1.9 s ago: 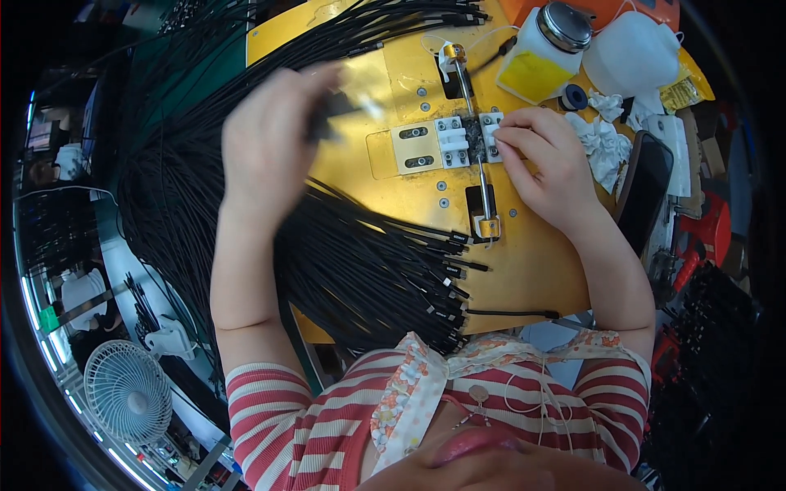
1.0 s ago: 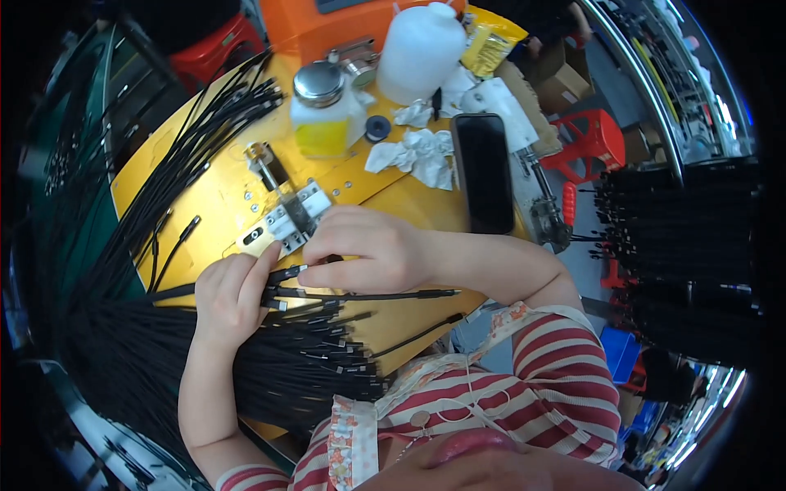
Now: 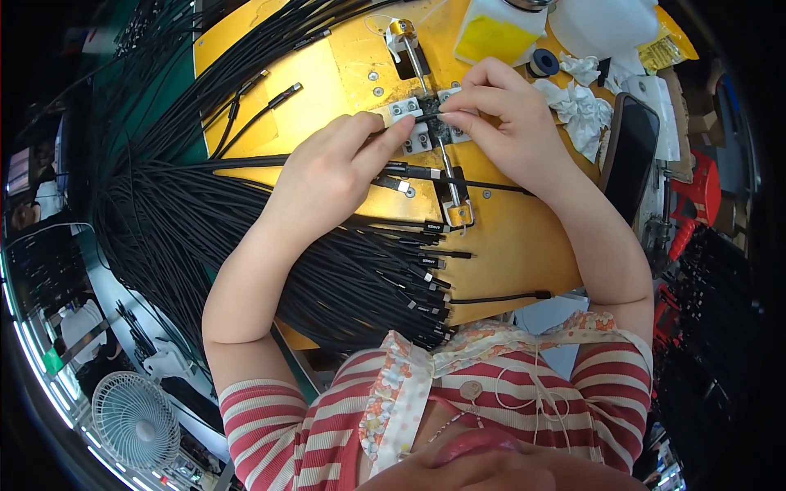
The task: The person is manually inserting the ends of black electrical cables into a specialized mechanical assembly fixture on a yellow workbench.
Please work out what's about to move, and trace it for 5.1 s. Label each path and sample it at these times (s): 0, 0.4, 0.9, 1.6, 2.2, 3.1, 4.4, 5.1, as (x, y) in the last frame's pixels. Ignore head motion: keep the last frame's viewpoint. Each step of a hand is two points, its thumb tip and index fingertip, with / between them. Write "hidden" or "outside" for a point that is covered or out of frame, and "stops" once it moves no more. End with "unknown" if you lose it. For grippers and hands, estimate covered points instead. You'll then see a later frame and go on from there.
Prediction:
small bunch of black cables: (391, 172) (387, 173) (392, 168) (390, 191) (399, 176) (405, 167) (417, 143) (420, 119)
left hand: (353, 168)/(411, 123) (359, 164)/(410, 121) (358, 166)/(405, 122) (379, 193)/(397, 164) (387, 161)/(417, 129) (368, 161)/(410, 122) (392, 159)/(395, 146) (361, 160)/(410, 117)
right hand: (448, 121)/(450, 113) (459, 130)/(458, 120) (459, 180)/(452, 166) (461, 179)/(453, 170) (462, 137)/(459, 130) (484, 195)/(480, 186) (455, 170)/(442, 140) (459, 125)/(455, 116)

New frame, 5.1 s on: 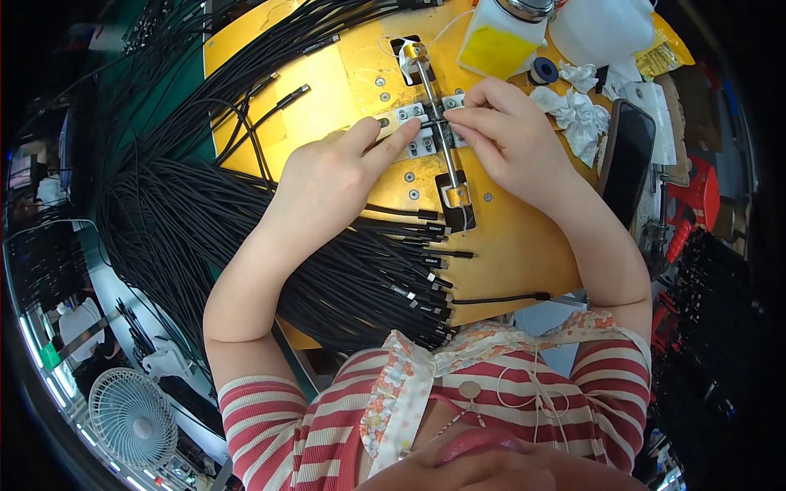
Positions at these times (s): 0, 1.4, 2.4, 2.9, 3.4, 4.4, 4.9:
small bunch of black cables: (424, 125) (376, 180) (425, 125) (421, 126) (395, 135) hidden hidden
black USB cable: (252, 129) (252, 129) (252, 129) (252, 129) (252, 129) (413, 145) (429, 123)
left hand: (366, 164)/(414, 122) (355, 208)/(355, 188) (370, 163)/(411, 127) (378, 158)/(410, 128) (382, 159)/(402, 134) (391, 161)/(400, 141) (375, 156)/(416, 126)
right hand: (461, 131)/(457, 122) (469, 147)/(462, 134) (457, 133)/(455, 122) (471, 143)/(460, 121) (466, 148)/(462, 130) (459, 159)/(458, 136) (457, 124)/(460, 118)

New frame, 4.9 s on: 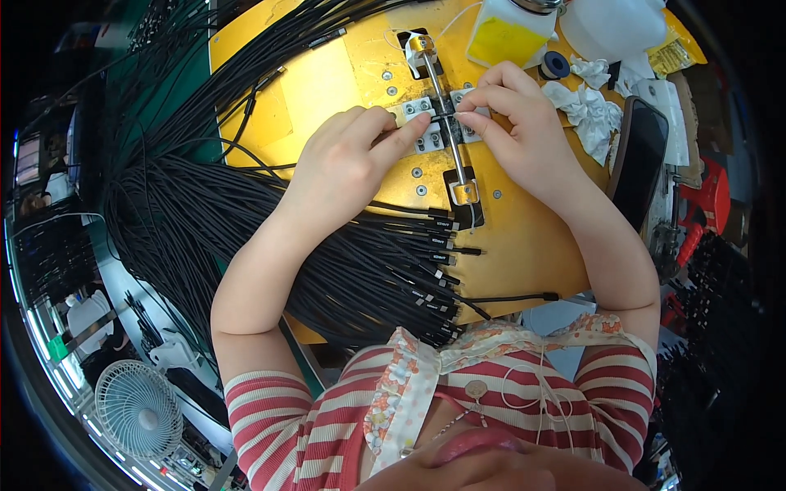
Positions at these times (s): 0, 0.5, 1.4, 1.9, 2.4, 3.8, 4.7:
black USB cable: (247, 117) (247, 117) (246, 104) (191, 85) (290, 154) (281, 170) hidden
left hand: (382, 151)/(424, 121) (390, 150)/(422, 122) (256, 117)/(243, 106) (198, 89)/(203, 90) (420, 165)/(421, 146) (385, 154)/(420, 120) (251, 106)/(248, 91)
right hand: (466, 119)/(469, 114) (479, 135)/(472, 118) (482, 142)/(477, 124) (482, 143)/(478, 125) (476, 166)/(469, 148) (477, 135)/(472, 123) (482, 134)/(478, 122)

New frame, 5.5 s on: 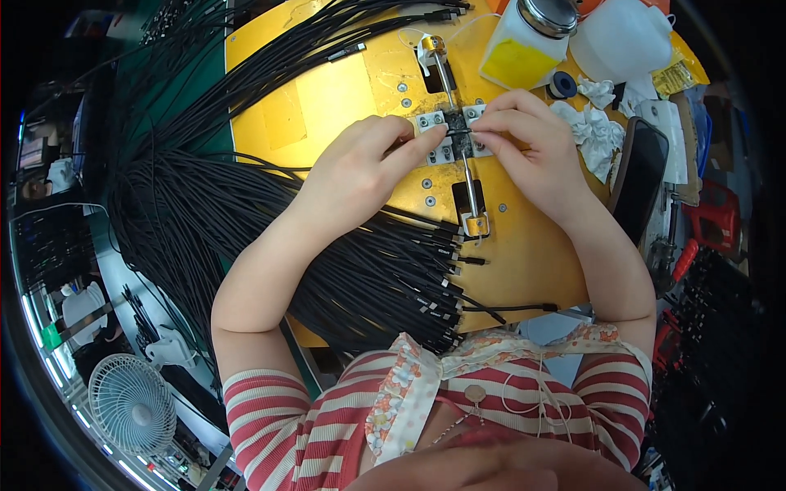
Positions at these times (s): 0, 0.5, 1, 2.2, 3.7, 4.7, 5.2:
small bunch of black cables: hidden hidden hidden outside (300, 145) (298, 154) (298, 155)
left hand: (402, 164)/(435, 132) (395, 161)/(434, 134) (401, 162)/(438, 134) outside (397, 162)/(434, 134) (392, 163)/(432, 134) (389, 159)/(439, 128)
right hand: (481, 138)/(478, 131) (483, 146)/(478, 133) (483, 157)/(475, 139) (486, 146)/(491, 139) (475, 137)/(476, 131) (478, 163)/(474, 150) (481, 134)/(478, 128)

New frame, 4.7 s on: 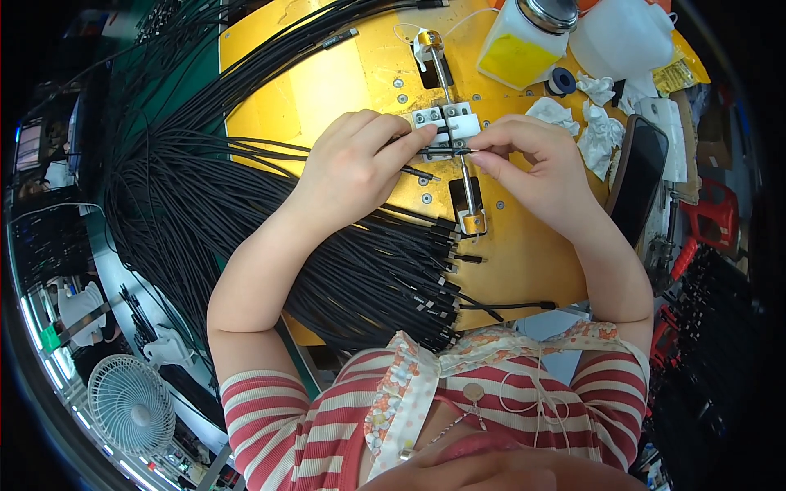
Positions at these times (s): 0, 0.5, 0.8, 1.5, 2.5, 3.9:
small bunch of black cables: (295, 151) (295, 151) (293, 152) (293, 151) (289, 154) (301, 165)
left hand: (389, 160)/(431, 130) (387, 156)/(437, 124) (387, 162)/(436, 132) (401, 159)/(434, 132) (391, 156)/(433, 129) (423, 179)/(425, 169)
right hand: (477, 160)/(473, 147) (480, 131)/(477, 124) (477, 138)/(476, 129) (481, 170)/(477, 158) (479, 130)/(475, 124) (466, 165)/(465, 165)

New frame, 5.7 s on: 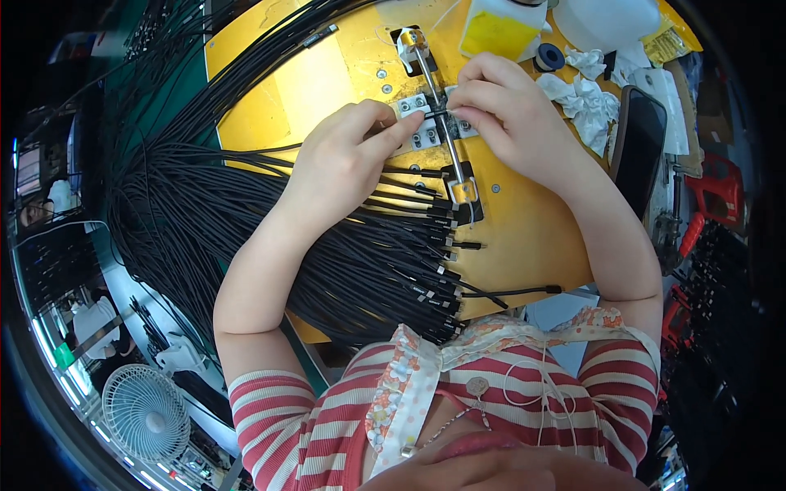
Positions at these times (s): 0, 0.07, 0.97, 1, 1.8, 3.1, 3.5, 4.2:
small bunch of black cables: (282, 157) (282, 156) (280, 159) (280, 159) (328, 175) hidden hidden hidden
black cable with silver plug: (292, 54) (292, 54) (292, 54) (292, 54) (285, 100) (427, 117) (427, 117) hidden
left hand: (376, 148)/(418, 118) (375, 149)/(418, 118) (381, 148)/(416, 120) (381, 148)/(416, 120) (285, 105)/(273, 92) (374, 153)/(417, 118) (382, 148)/(416, 119) (288, 100)/(284, 80)
right hand: (460, 114)/(462, 109) (460, 115)/(462, 110) (472, 138)/(465, 118) (472, 138)/(465, 118) (479, 131)/(480, 121) (465, 126)/(462, 114) (469, 137)/(460, 118) (475, 130)/(472, 116)

